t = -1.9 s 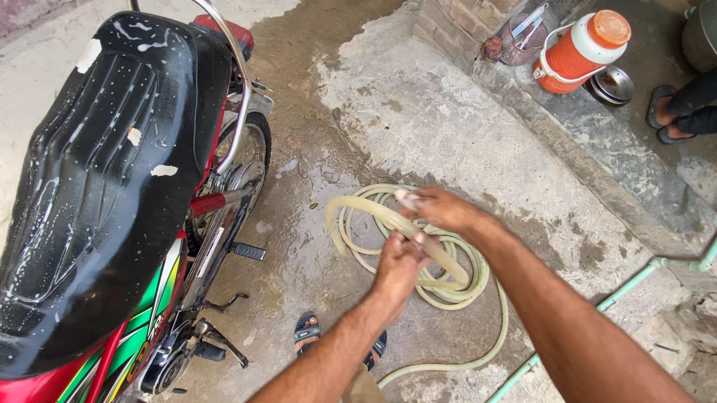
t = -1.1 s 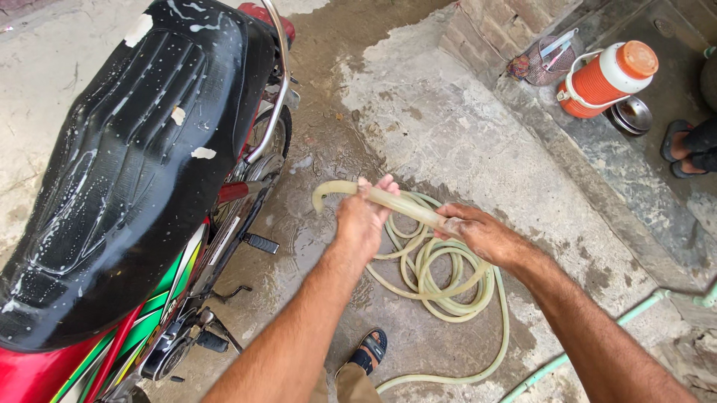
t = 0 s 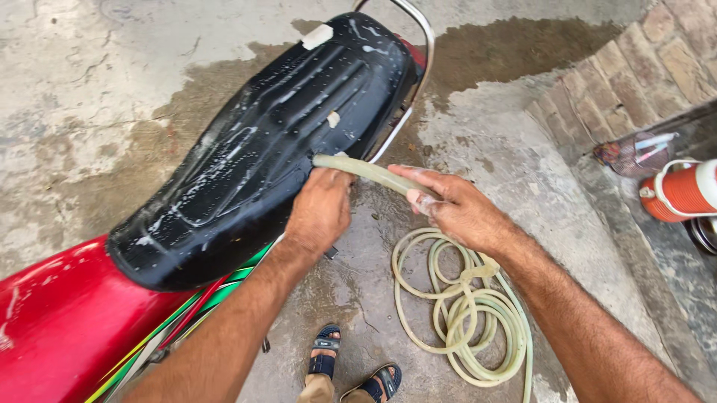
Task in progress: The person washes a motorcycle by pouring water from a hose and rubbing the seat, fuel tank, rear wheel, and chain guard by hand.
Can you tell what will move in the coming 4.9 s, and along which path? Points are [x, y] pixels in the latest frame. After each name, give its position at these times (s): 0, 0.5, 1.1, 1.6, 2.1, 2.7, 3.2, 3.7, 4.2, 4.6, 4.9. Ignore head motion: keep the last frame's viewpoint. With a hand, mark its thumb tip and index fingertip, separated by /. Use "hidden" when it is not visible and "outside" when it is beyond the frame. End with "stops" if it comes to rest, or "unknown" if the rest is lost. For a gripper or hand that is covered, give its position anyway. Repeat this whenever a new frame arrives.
pale yellow-green water hose: [466, 293] [443, 304] [388, 305] [350, 306] [395, 238] [398, 227] [390, 226] [387, 236] [400, 233] [402, 204] [401, 193]
left hand: [345, 190]/[351, 179] [308, 187]/[311, 155] [259, 197]/[246, 155] [226, 203]/[210, 158] [224, 210]/[205, 161] [228, 206]/[203, 157] [226, 211]/[198, 159] [223, 195]/[203, 154] [231, 186]/[221, 148] [285, 139]/[268, 96] [289, 141]/[275, 93]
right hand: [407, 194]/[390, 169] [358, 208]/[351, 183] [272, 199]/[256, 169] [217, 193]/[235, 184] [209, 185]/[234, 183] [217, 182]/[231, 197] [206, 180]/[226, 199] [211, 163]/[223, 183] [275, 139]/[280, 150] [290, 123]/[301, 143] [294, 117]/[303, 141]

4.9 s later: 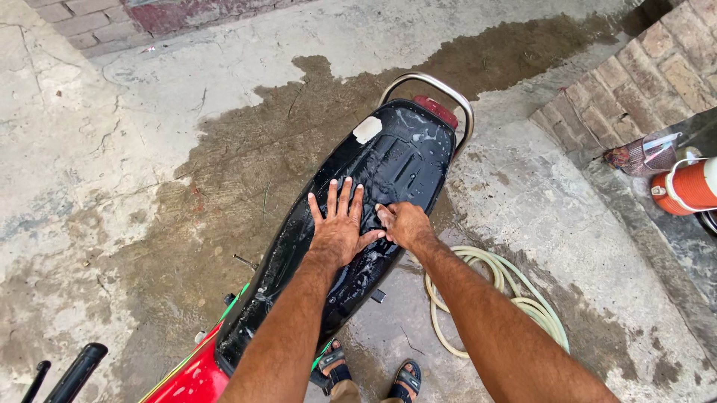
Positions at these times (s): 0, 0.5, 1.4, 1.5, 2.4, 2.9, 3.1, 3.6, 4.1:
pale yellow-green water hose: [502, 278] [500, 273] [503, 278] [503, 277] [502, 274] [503, 274] [509, 277] [527, 277] [550, 273]
left hand: [382, 235]/[358, 187] [382, 246]/[358, 189] [376, 242]/[324, 180] [375, 243]/[324, 182] [370, 216]/[359, 181] [369, 211]/[356, 180] [370, 211]/[354, 179] [376, 210]/[360, 180] [384, 206]/[369, 178]
right hand: [378, 208]/[385, 225] [368, 205]/[384, 223] [397, 197]/[403, 207] [395, 195]/[404, 205] [370, 212]/[402, 209] [372, 207]/[401, 211] [372, 206]/[401, 210] [377, 207]/[406, 213] [386, 204]/[411, 212]

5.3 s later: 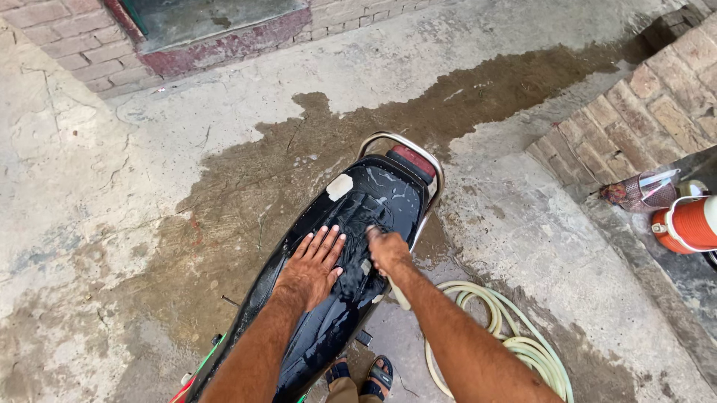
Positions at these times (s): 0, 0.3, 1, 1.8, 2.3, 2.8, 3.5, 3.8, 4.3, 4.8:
pale yellow-green water hose: [499, 330] [499, 305] [497, 288] [505, 279] [505, 292] [509, 295] [515, 269] [515, 273] [513, 299] [520, 304]
left hand: [340, 270]/[340, 237] [366, 252]/[354, 213] [383, 233]/[361, 184] [413, 241]/[396, 185] [411, 216]/[394, 184] [411, 220]/[401, 199] [405, 226]/[397, 191] [405, 227]/[396, 192] [410, 221]/[403, 186] [411, 240]/[401, 193]
right hand: [367, 235]/[372, 257] [384, 209]/[381, 227] [364, 201]/[371, 211] [400, 169]/[401, 188] [389, 161]/[385, 181] [378, 173]/[371, 171] [364, 171]/[369, 173] [360, 172]/[362, 185] [362, 194]/[369, 202] [403, 189]/[395, 199]

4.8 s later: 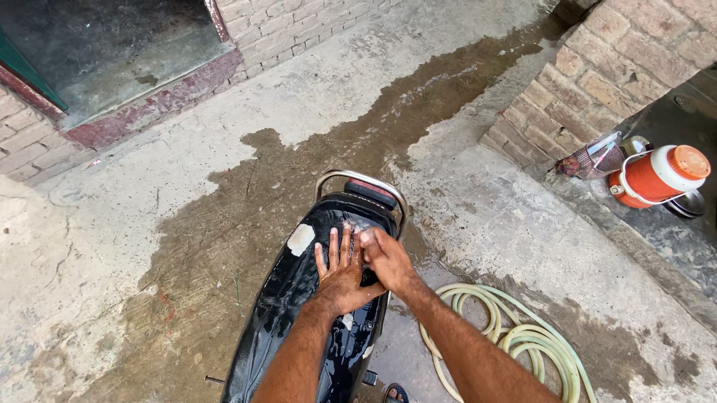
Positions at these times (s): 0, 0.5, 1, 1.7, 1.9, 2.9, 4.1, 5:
pale yellow-green water hose: [510, 334] [513, 336] [505, 331] [504, 331] [504, 334] [508, 354] [484, 381] outside
left hand: [384, 292]/[362, 239] [376, 276]/[359, 233] [383, 276]/[359, 227] [357, 234]/[348, 202] [360, 246]/[344, 209] [347, 283]/[336, 245] [332, 339]/[280, 287] outside/[270, 342]
right hand: [363, 236]/[359, 245] [374, 227]/[375, 242] [370, 228]/[377, 241] [369, 230]/[374, 247] [367, 234]/[377, 247] [343, 281]/[358, 290] [310, 303]/[327, 295] [294, 364]/[314, 347]

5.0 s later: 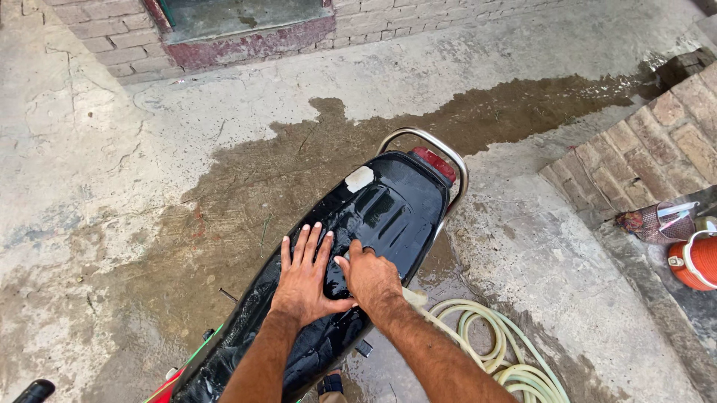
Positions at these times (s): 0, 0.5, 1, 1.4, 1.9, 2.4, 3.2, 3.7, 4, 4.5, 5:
pale yellow-green water hose: [497, 353] [502, 358] [499, 365] [492, 374] [484, 400] outside outside outside outside outside outside
left hand: [355, 308]/[326, 233] [361, 323]/[326, 249] [362, 329]/[328, 255] [361, 332]/[326, 258] [346, 345]/[310, 279] outside/[293, 337] outside/[229, 374] outside/[215, 347] outside/[217, 363] outside/[195, 398] outside
right hand: [339, 261]/[358, 256] [340, 273]/[361, 267] [341, 278]/[362, 273] [340, 282]/[362, 276] [339, 310]/[361, 296] [316, 374]/[340, 353] [252, 397]/[274, 382] [272, 346]/[294, 332] [243, 400]/[263, 382] outside outside

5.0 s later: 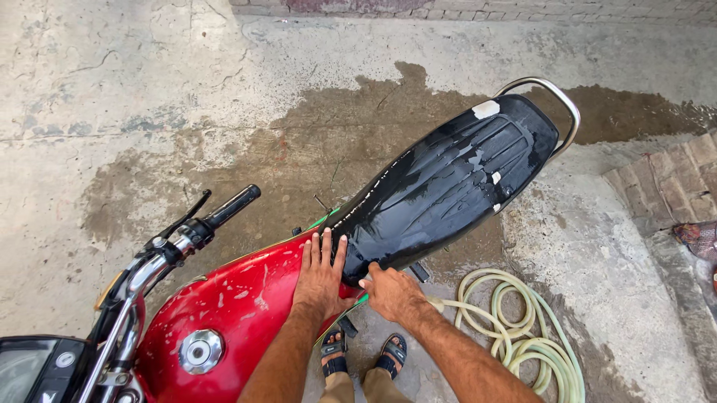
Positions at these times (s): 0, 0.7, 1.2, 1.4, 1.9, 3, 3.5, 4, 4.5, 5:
pale yellow-green water hose: [518, 334] [508, 351] [517, 355] [515, 347] [491, 349] outside outside outside [437, 383] [454, 360]
left hand: [354, 301]/[340, 234] [331, 292]/[329, 254] [320, 313]/[310, 277] [314, 324]/[304, 286] [313, 352]/[296, 305] outside/[190, 398] [248, 388]/[182, 374] [244, 341]/[210, 309] [235, 323]/[224, 290] [277, 355]/[239, 286]
right hand: [363, 282]/[376, 275] [324, 298]/[339, 289] [322, 286]/[340, 291] [322, 297]/[340, 300] [288, 339]/[310, 328] outside [220, 379]/[232, 367] [211, 352]/[222, 344] [242, 321]/[254, 316] [263, 296]/[277, 283]

